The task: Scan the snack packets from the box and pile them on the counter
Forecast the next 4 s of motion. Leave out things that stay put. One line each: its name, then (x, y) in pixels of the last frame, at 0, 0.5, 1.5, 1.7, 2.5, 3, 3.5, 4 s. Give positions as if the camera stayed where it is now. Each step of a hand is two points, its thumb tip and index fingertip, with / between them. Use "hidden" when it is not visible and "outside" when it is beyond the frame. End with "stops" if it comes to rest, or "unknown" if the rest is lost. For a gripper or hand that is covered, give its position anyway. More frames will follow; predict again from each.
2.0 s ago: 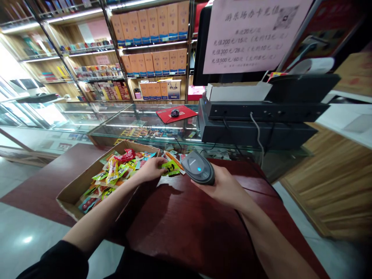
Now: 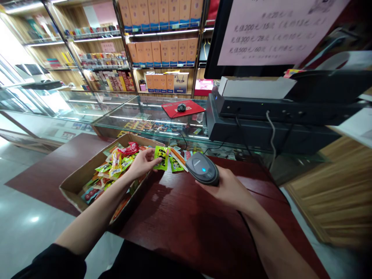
gray barcode scanner: (203, 169) (202, 169) (191, 180) (188, 183) (193, 178) (209, 153) (225, 155) (210, 162)
green snack packet: (161, 158) (160, 158) (164, 162) (168, 161) (141, 145) hidden hidden hidden
left hand: (164, 161)/(161, 155) (163, 161)/(159, 155) (168, 162)/(164, 157) (168, 161)/(163, 157) (139, 147)/(135, 144) (163, 154)/(164, 152) (178, 160)/(181, 160) (176, 166)/(176, 161)
right hand: (199, 181)/(195, 170) (199, 182)/(196, 169) (192, 194)/(186, 186) (190, 198)/(183, 188) (191, 191)/(187, 183) (198, 165)/(200, 163) (214, 166)/(214, 157) (202, 175)/(201, 163)

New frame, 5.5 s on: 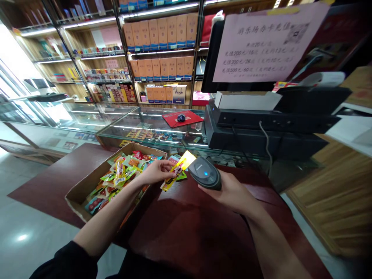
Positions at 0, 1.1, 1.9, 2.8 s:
gray barcode scanner: (205, 173) (227, 163) (208, 172) (193, 179)
long orange-yellow sausage packet: (178, 170) (124, 161) stops
blue snack packet: hidden (190, 164) (175, 165) (170, 165)
left hand: (178, 176)/(178, 170) (191, 175)/(190, 164) (175, 165)/(175, 162) (169, 170)/(168, 164)
right hand: (201, 185)/(198, 173) (218, 175)/(217, 168) (202, 185)/(200, 173) (192, 192)/(190, 186)

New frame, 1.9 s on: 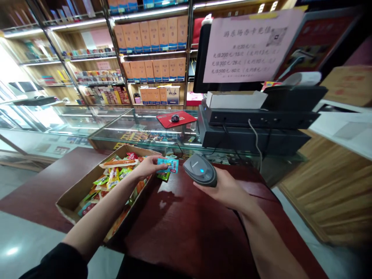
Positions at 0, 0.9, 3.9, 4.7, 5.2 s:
gray barcode scanner: (201, 170) (187, 178) (217, 163) (180, 183) (180, 183)
blue snack packet: (169, 165) (164, 165) (139, 169) stops
green snack packet: (194, 164) (194, 164) hidden (161, 163) (161, 166)
left hand: (169, 165)/(169, 162) (163, 170)/(163, 164) unknown
right hand: (195, 182)/(193, 171) (186, 190)/(184, 184) (213, 174)/(213, 163) (180, 196)/(176, 185) (178, 197)/(175, 188)

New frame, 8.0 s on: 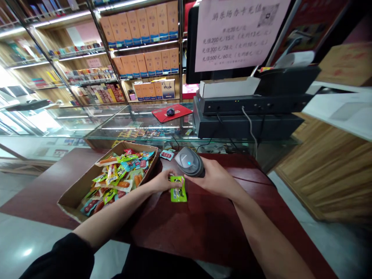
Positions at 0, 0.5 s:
green snack packet: (178, 189) (167, 159)
left hand: (184, 189)/(178, 180) (169, 160)/(167, 157)

